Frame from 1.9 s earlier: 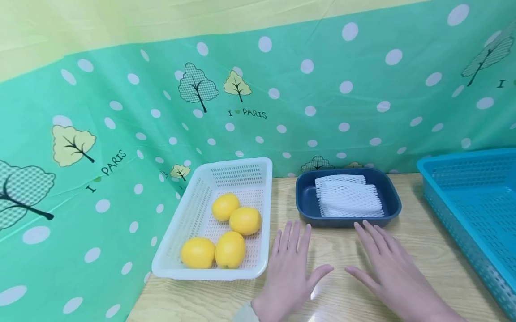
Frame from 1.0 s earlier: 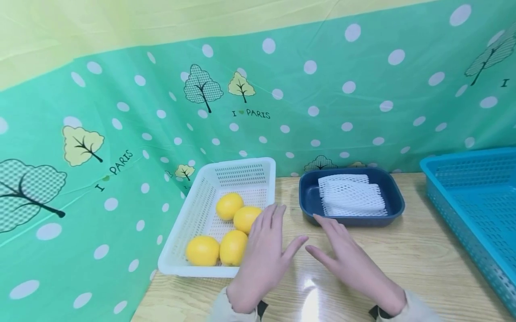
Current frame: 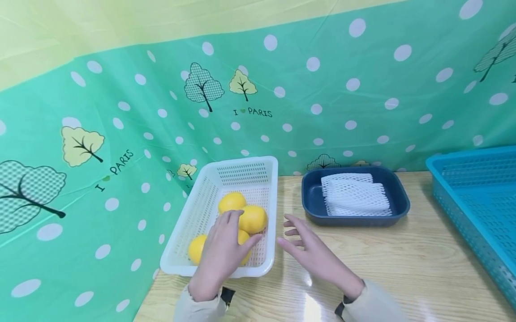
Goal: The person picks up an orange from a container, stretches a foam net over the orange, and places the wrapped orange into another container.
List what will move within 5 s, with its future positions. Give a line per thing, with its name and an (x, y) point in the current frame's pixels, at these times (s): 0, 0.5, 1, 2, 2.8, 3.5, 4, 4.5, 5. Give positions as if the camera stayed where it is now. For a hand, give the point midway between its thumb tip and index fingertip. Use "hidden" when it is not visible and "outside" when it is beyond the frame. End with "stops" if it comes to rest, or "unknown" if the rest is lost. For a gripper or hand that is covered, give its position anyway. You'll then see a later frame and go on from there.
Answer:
orange: (239, 247) (239, 246) (238, 246) (240, 246) (243, 231) (254, 225) (262, 224) (272, 226) (283, 229)
left hand: (248, 226) (243, 239) (241, 244) (240, 246) (241, 231) (251, 226) (259, 226) (270, 229) (280, 232)
right hand: (278, 227) (268, 229) (267, 232) (266, 234) (266, 232) (268, 230) (279, 214) (276, 220) (286, 223)

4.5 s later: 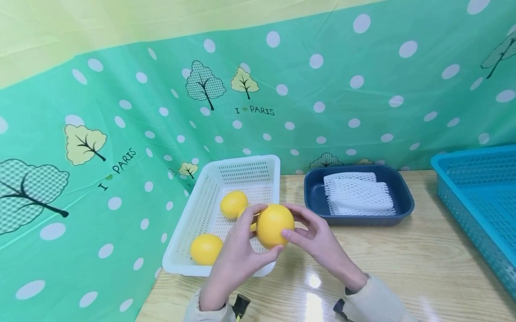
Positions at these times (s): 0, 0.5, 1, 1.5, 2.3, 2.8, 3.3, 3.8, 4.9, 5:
orange: (275, 225) (286, 228) (302, 234) (320, 238) (341, 249) (342, 255) (343, 257) stops
left hand: (272, 229) (283, 232) (298, 236) (317, 239) (339, 250) (343, 257) stops
right hand: (279, 220) (289, 222) (304, 227) (322, 231) (340, 244) (345, 251) (345, 254) (346, 254) (360, 198) (361, 200)

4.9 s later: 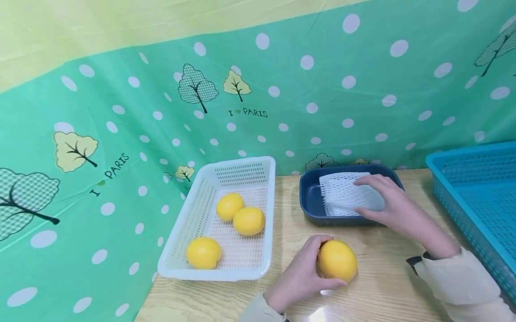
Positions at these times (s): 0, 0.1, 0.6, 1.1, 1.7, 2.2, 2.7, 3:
white foam net sleeve: (355, 194) (355, 194) (352, 195) (352, 195) (354, 193) (352, 203) (341, 212) (341, 212)
left hand: (339, 262) (339, 262) (339, 261) (339, 259) (340, 257) (341, 251) (336, 236) (332, 236)
right hand: (354, 199) (355, 200) (362, 200) (367, 197) (366, 200) (362, 210) (348, 223) (341, 222)

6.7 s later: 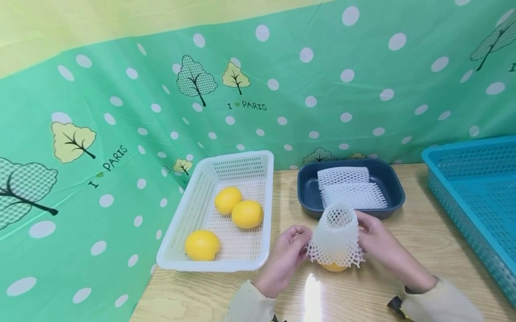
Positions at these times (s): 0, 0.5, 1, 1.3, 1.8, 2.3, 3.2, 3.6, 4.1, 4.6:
white foam net sleeve: (336, 237) (333, 238) (333, 238) (335, 237) (334, 237) (334, 239) (334, 245) (335, 247) (335, 245) (334, 250)
left hand: (310, 233) (310, 241) (313, 244) (312, 241) (327, 236) (332, 246) (333, 251) (332, 256) (329, 248) (332, 253)
right hand: (343, 225) (343, 230) (346, 233) (346, 233) (344, 231) (351, 233) (336, 248) (338, 252) (338, 243) (335, 249)

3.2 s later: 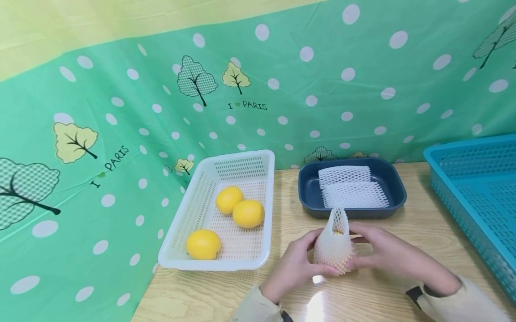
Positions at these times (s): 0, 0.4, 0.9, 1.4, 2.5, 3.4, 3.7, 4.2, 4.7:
orange: (335, 251) (336, 252) (335, 251) (335, 251) (335, 239) (341, 229) (344, 226) (357, 216) (381, 209)
white foam net sleeve: (335, 244) (336, 247) (335, 245) (335, 250) (335, 240) (340, 232) (343, 230) (357, 221) (380, 212)
left hand: (334, 251) (332, 256) (329, 248) (332, 253) (327, 242) (326, 230) (329, 227) (344, 220) (367, 213)
right hand: (337, 248) (338, 252) (338, 243) (335, 248) (337, 233) (344, 220) (346, 218) (359, 210) (381, 198)

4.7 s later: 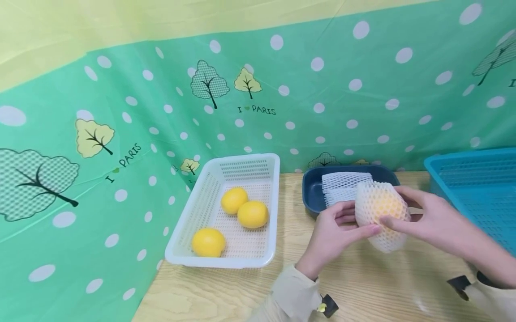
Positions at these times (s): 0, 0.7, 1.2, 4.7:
orange: (384, 212) (415, 210) (439, 208) hidden
white foam net sleeve: (382, 216) (411, 214) (437, 212) hidden
left hand: (370, 216) (396, 212) (420, 212) (488, 235)
right hand: (384, 203) (411, 201) (438, 198) unknown

